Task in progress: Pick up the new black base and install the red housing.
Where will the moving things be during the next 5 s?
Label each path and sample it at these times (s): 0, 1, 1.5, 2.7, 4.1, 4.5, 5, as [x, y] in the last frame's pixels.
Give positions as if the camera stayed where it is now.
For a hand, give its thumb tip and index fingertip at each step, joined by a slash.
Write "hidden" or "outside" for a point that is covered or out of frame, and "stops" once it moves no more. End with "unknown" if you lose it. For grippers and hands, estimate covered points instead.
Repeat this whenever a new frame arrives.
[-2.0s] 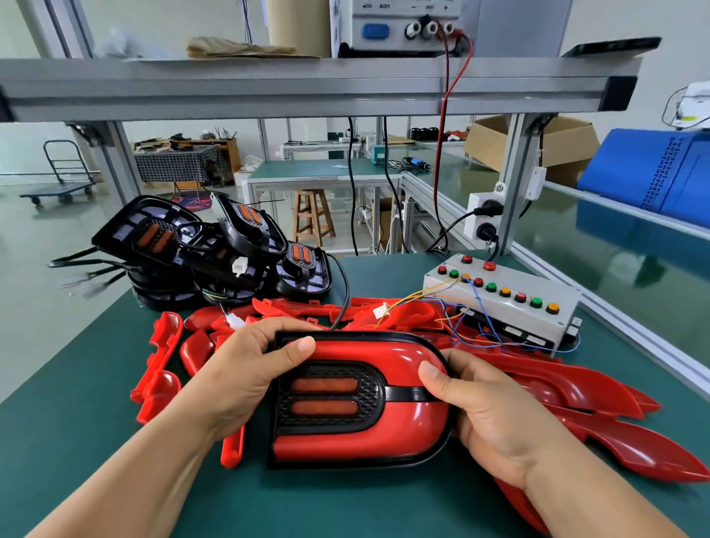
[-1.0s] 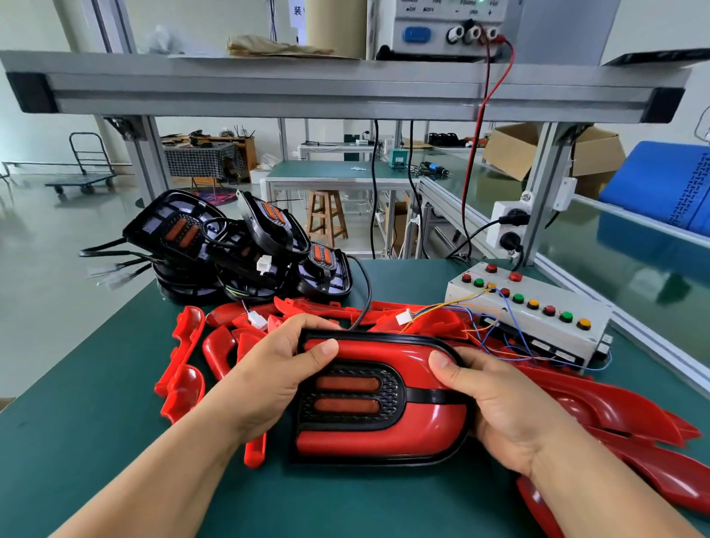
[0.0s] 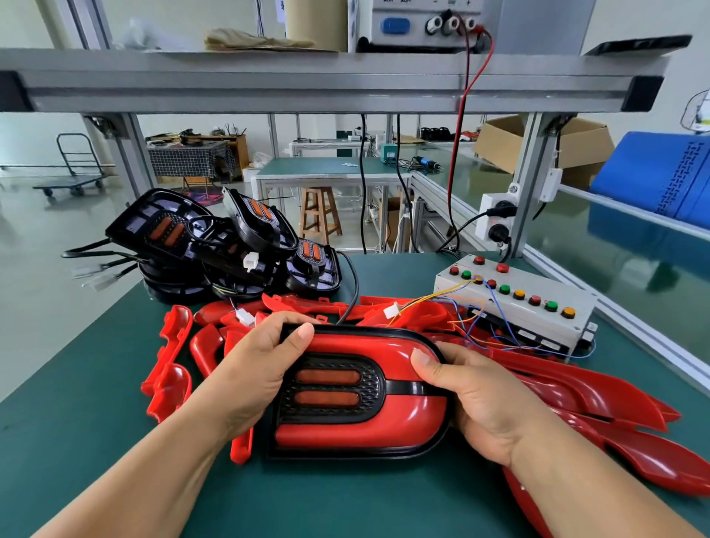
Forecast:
black taillight base with amber strips: [361, 390] [356, 394] [354, 394] [355, 391] [346, 385] stops
curved red housing piece: [377, 430] [371, 431] [370, 432] [392, 517] stops
left hand: [311, 324]/[324, 324] [299, 330]/[328, 334] [302, 343]/[322, 338] [312, 341]/[321, 335] [298, 323]/[318, 330] [285, 303]/[324, 333] [296, 327]/[321, 333]
right hand: [408, 360]/[394, 356] [411, 354]/[392, 365] [408, 360]/[391, 369] [407, 357]/[395, 365] [402, 343]/[391, 356] stops

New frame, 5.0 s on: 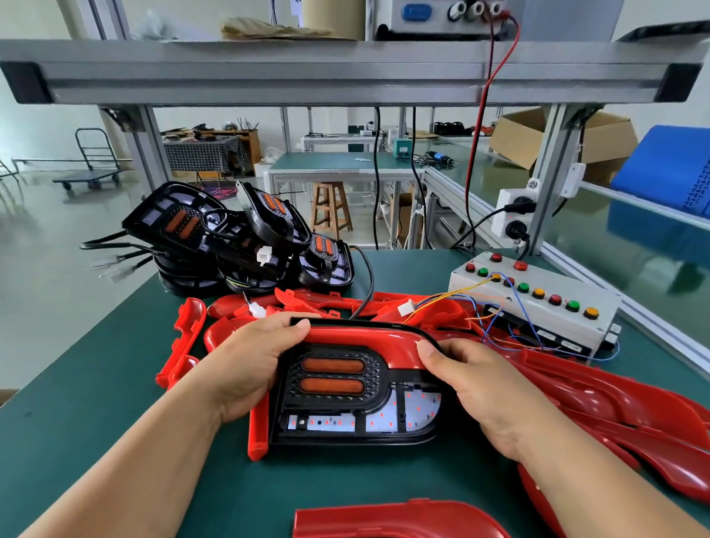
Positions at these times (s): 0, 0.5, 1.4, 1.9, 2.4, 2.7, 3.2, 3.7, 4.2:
black taillight base with amber strips: [358, 382] [358, 381] [359, 379] [367, 363] [362, 372] [382, 392] [371, 364] stops
curved red housing piece: [405, 520] [405, 520] [405, 520] [405, 520] [427, 447] [360, 361] [393, 399] stops
left hand: [309, 322]/[334, 328] [318, 321]/[335, 336] [312, 319]/[330, 320] [409, 434]/[381, 448] [396, 447]/[426, 396] [371, 400]/[366, 354] [394, 420]/[404, 371] [390, 415]/[403, 377] [393, 420]/[407, 381]
right hand: [412, 343]/[410, 359] [412, 343]/[410, 361] [410, 338]/[402, 354] [441, 323]/[444, 383] [451, 323]/[457, 381] [456, 316]/[458, 364] [449, 363]/[466, 405] stops

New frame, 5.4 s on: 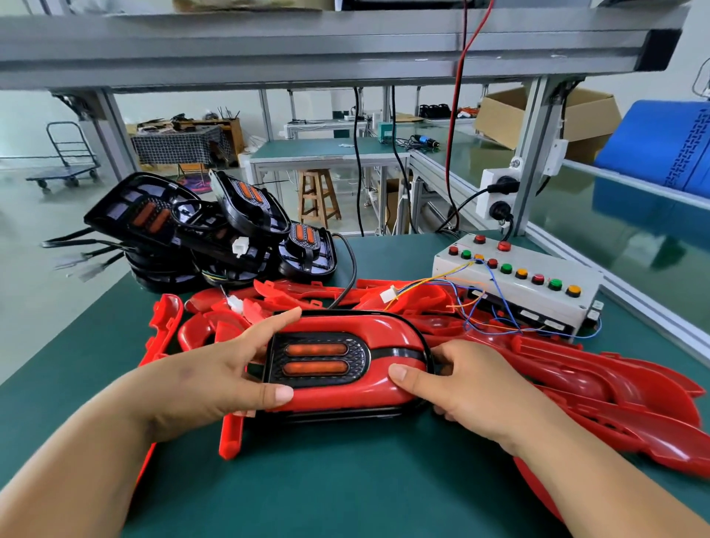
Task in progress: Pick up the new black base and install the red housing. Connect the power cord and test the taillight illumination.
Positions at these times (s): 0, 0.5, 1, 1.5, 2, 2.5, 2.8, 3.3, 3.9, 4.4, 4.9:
black taillight cord with white plug: [354, 267] [354, 267] [354, 267] [354, 267] [354, 267] [334, 252] [327, 227] [339, 244] [320, 225] [314, 198] [381, 253]
colored test wires with white connector: [388, 295] [388, 295] [388, 295] [388, 295] [389, 294] [402, 260] [399, 250] [381, 228] [362, 248] [385, 250] [402, 224]
left hand: [298, 400]/[308, 306] [295, 400]/[309, 308] [299, 394]/[307, 304] [246, 325]/[260, 277] [286, 272]/[296, 270] [328, 277]/[342, 269] [329, 231]/[339, 248] [306, 270]/[332, 265] [241, 244]/[245, 166] [261, 178]/[253, 189] [379, 249]/[396, 220]
right hand: [388, 367]/[411, 376] [387, 372]/[418, 366] [392, 352]/[408, 336] [428, 327]/[429, 333] [405, 273]/[416, 271] [428, 260]/[426, 261] [408, 249]/[424, 261] [387, 234]/[397, 239] [373, 246]/[378, 252] [387, 254]/[398, 261] [387, 242]/[395, 234]

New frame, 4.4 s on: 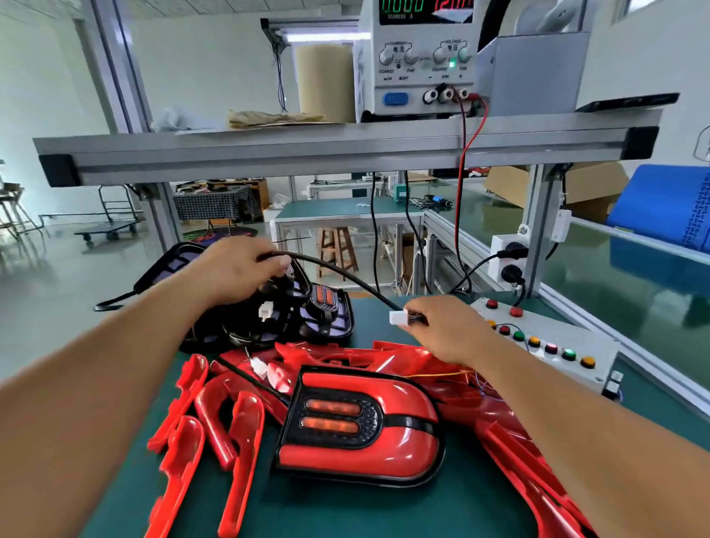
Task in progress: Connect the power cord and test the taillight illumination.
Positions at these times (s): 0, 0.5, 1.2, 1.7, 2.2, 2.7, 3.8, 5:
black taillight cord with white plug: [333, 268] [397, 318] [382, 313] [380, 316] [371, 334] [368, 334] [356, 347] [346, 347]
colored test wires with white connector: [398, 317] [414, 294] [403, 314] [396, 316] [386, 333] [383, 332] [375, 345] [363, 349]
left hand: [288, 255]/[280, 263] [393, 318]/[408, 290] [380, 314]/[389, 303] [379, 312]/[383, 306] [369, 330]/[363, 333] [366, 329]/[370, 326] [340, 510]/[325, 346] [314, 343]/[321, 339]
right hand: [401, 321]/[412, 328] [400, 313]/[408, 304] [406, 315]/[413, 325] [398, 318]/[407, 325] [402, 330]/[406, 339] [396, 328]/[398, 337] [391, 340]/[395, 350] [421, 340]/[454, 325]

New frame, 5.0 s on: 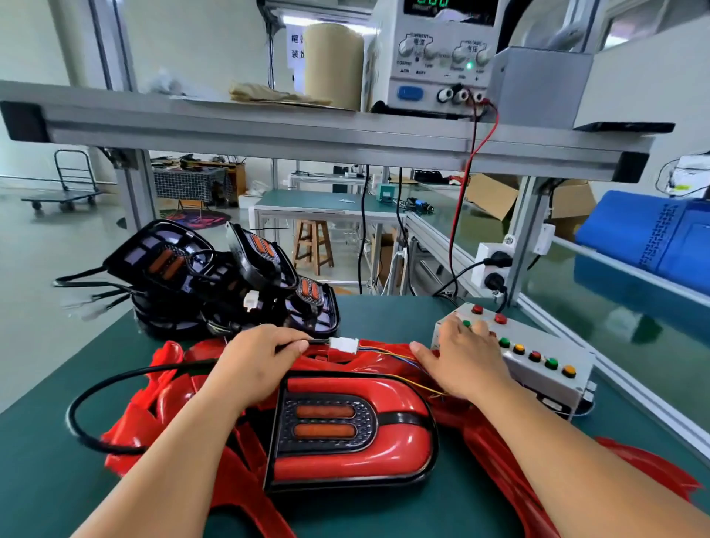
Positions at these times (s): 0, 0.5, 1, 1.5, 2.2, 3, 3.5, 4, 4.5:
right hand: [410, 340]/[442, 328] [406, 346]/[439, 324] [421, 342]/[463, 321] [419, 354]/[468, 330] [428, 344]/[468, 334] [478, 373]/[535, 368] stops

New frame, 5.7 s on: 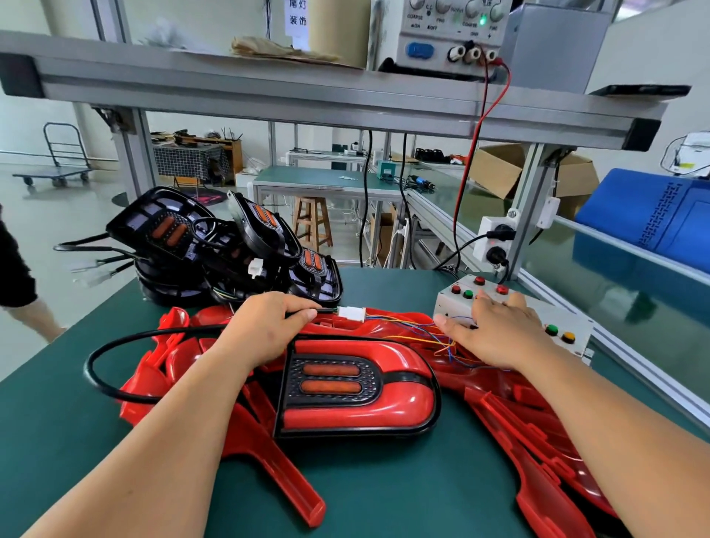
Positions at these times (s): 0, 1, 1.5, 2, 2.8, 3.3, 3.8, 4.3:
black taillight cord with white plug: [345, 313] [345, 312] [346, 312] [346, 312] [346, 313] [355, 296] [357, 298] [336, 261]
colored test wires with white connector: [361, 314] [361, 315] [361, 314] [362, 315] [361, 315] [370, 300] [374, 300] [407, 297]
left hand: [311, 308]/[320, 302] [311, 309]/[321, 303] [312, 307]/[321, 301] [312, 308]/[323, 300] [313, 308]/[321, 299] [320, 291]/[331, 283] [318, 293]/[332, 285] [289, 260]/[299, 252]
right hand: [437, 318]/[474, 307] [428, 326]/[471, 306] [424, 312]/[462, 287] [411, 315]/[448, 297] [410, 318]/[446, 296] [371, 286]/[370, 291] [375, 299]/[389, 314] [414, 294]/[422, 313]

